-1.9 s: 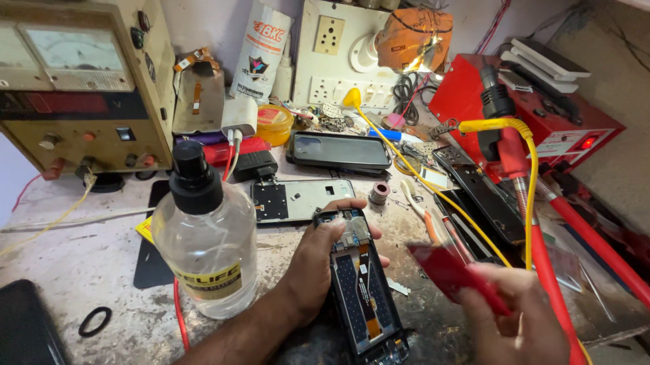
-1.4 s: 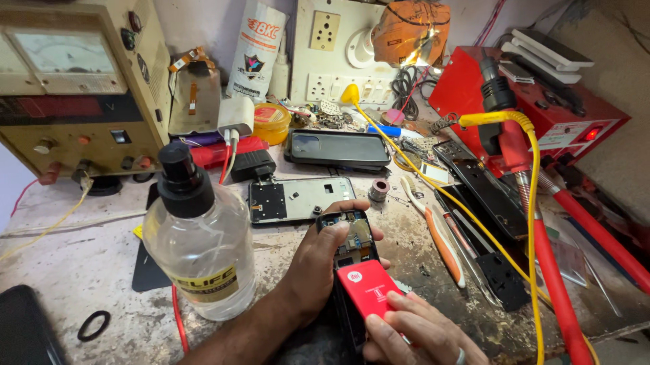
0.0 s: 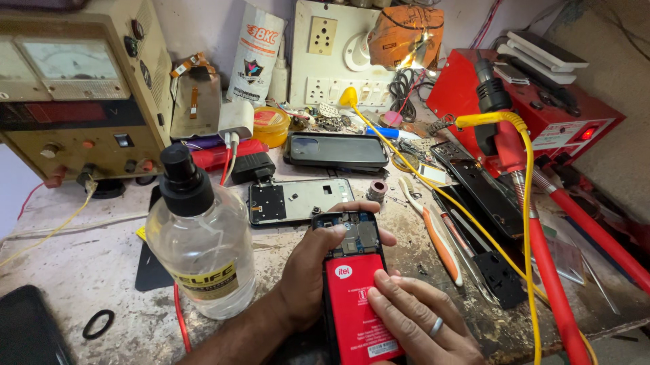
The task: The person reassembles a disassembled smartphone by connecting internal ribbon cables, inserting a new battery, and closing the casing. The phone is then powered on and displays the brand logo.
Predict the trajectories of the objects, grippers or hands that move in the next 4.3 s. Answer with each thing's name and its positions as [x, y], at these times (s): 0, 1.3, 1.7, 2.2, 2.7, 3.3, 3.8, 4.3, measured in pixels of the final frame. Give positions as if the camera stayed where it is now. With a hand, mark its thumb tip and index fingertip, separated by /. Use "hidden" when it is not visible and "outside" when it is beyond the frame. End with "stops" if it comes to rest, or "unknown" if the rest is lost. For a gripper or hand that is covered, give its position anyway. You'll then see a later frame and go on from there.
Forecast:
black smartphone: [355, 289] [358, 287] [367, 296] [370, 296] [360, 291] [357, 291] [364, 295] [356, 289]
red itel phone battery: [363, 307] [365, 305] [372, 315] [376, 315] [368, 308] [373, 307] [460, 267] [381, 309]
left hand: [338, 228]/[375, 208] [336, 236]/[373, 201] [352, 250]/[387, 213] [356, 256]/[388, 214] [341, 236]/[370, 213] stops
right hand: [373, 349]/[374, 293] [375, 340]/[396, 289] [385, 317]/[409, 272] [373, 309]/[408, 271] [381, 346]/[375, 298] outside/[398, 313] [512, 283]/[486, 271] outside/[403, 335]

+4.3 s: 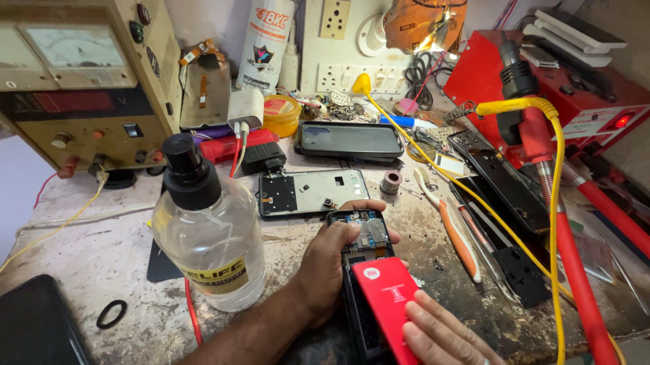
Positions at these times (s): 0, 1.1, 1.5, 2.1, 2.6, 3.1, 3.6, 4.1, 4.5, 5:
black smartphone: [368, 284] [374, 285] [372, 287] [372, 288] [370, 289] [369, 287] [375, 293] [374, 295] [375, 291] [370, 289]
red itel phone battery: [393, 304] [380, 306] [379, 309] [378, 308] [376, 309] [375, 304] [484, 234] [445, 248] [417, 238] [407, 233]
left hand: [352, 229]/[381, 207] [354, 233]/[393, 201] [353, 236]/[393, 204] [354, 236]/[393, 203] [354, 234]/[395, 204] [345, 227]/[387, 201] [351, 229]/[391, 203] [356, 230]/[397, 209] [349, 232]/[385, 202] [350, 236]/[380, 205]
right hand: outside/[416, 331] [398, 355]/[411, 295] [411, 346]/[409, 307] [384, 360]/[396, 303] [389, 362]/[402, 301] [399, 356]/[408, 284] [543, 258]/[519, 248] [472, 282]/[497, 239] [435, 284]/[451, 254] [402, 278]/[407, 260]

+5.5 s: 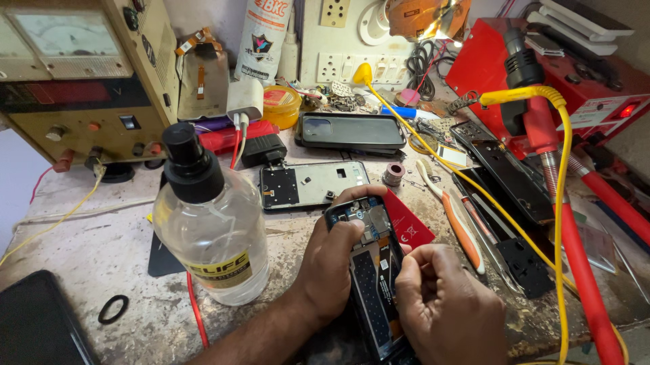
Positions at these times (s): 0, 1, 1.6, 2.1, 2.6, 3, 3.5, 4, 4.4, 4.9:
black smartphone: [374, 279] [380, 283] [380, 283] [378, 286] [378, 287] [376, 291] [376, 293] [376, 289] [380, 283] [368, 275]
red itel phone battery: [408, 222] [411, 215] [412, 215] [409, 216] [412, 221] [414, 230] [418, 238] [419, 236] [423, 227] [396, 308]
left hand: [354, 225]/[383, 195] [361, 231]/[398, 204] [358, 225]/[393, 199] [360, 226]/[394, 200] [360, 228]/[393, 202] [356, 228]/[391, 199] [359, 226]/[390, 198] [357, 228]/[388, 198] [350, 215]/[390, 186] [347, 214]/[377, 184]
right hand: [408, 259]/[415, 257] [406, 242]/[402, 245] [406, 243]/[397, 245] [407, 245]/[400, 246] [407, 257]/[405, 257] [409, 273]/[411, 270] [415, 305]/[421, 310] [423, 329]/[431, 328] [426, 256]/[419, 232] [425, 363]/[425, 329]

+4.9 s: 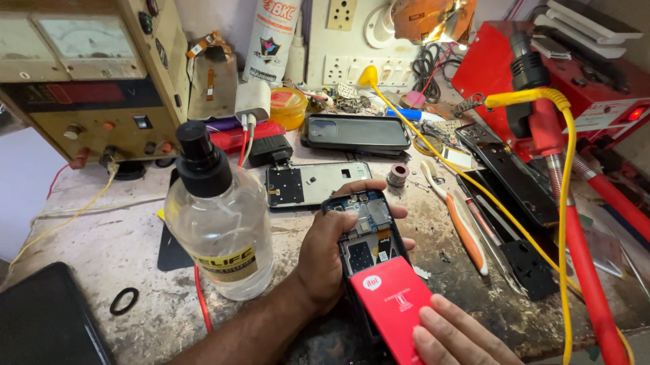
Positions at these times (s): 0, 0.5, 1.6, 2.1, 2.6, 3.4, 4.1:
black smartphone: [370, 272] [373, 276] [384, 282] [379, 243] [400, 230] [378, 232] [384, 263]
red itel phone battery: [398, 306] [383, 292] [388, 300] [387, 245] hidden hidden hidden
left hand: [349, 213]/[380, 185] [356, 218]/[389, 191] [365, 223]/[402, 197] [351, 190]/[355, 177] [390, 204]/[366, 167] [393, 203]/[360, 161] [391, 209]/[378, 184]
right hand: [427, 360]/[426, 327] [406, 348]/[390, 310] [391, 348]/[397, 292] [402, 284]/[409, 257] [417, 267]/[428, 238] [387, 273]/[397, 246] [414, 243]/[399, 256]

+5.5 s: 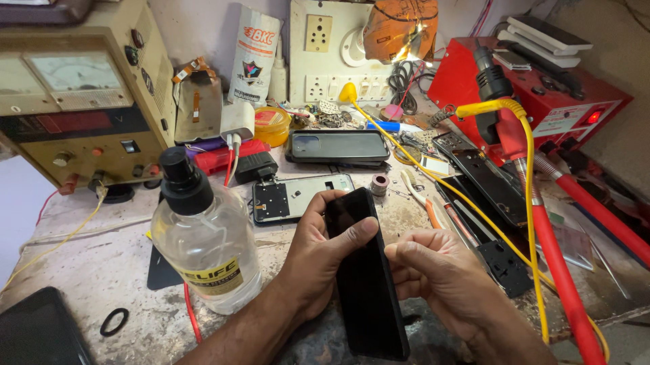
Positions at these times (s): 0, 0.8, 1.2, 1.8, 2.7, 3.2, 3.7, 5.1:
black smartphone: [367, 274] [368, 274] [368, 274] [369, 274] [363, 254] [370, 251] [371, 252] [384, 247]
left hand: [370, 223]/[353, 197] [369, 222]/[352, 196] [369, 224]/[353, 196] [371, 224]/[354, 196] [353, 209]/[335, 169] [347, 217]/[353, 179] [354, 217]/[359, 181] [373, 207]/[369, 172]
right hand: [399, 246]/[388, 261] [395, 249]/[389, 264] [399, 251]/[393, 265] [398, 250]/[393, 263] [381, 285]/[373, 266] [391, 281]/[404, 231] [395, 278]/[386, 244] [398, 277]/[393, 246]

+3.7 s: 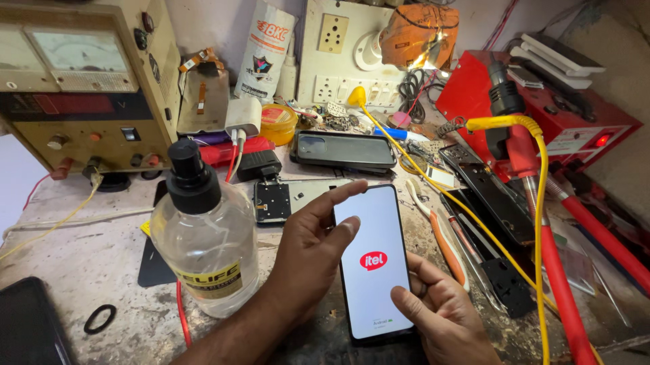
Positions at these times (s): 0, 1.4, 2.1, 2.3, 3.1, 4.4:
black smartphone: [373, 262] [386, 257] [385, 261] [384, 264] stops
left hand: [358, 224]/[366, 188] [378, 215]/[376, 179] [378, 222]/[377, 184] [377, 226]/[375, 186] [377, 228]/[374, 188] [372, 224]/[375, 185]

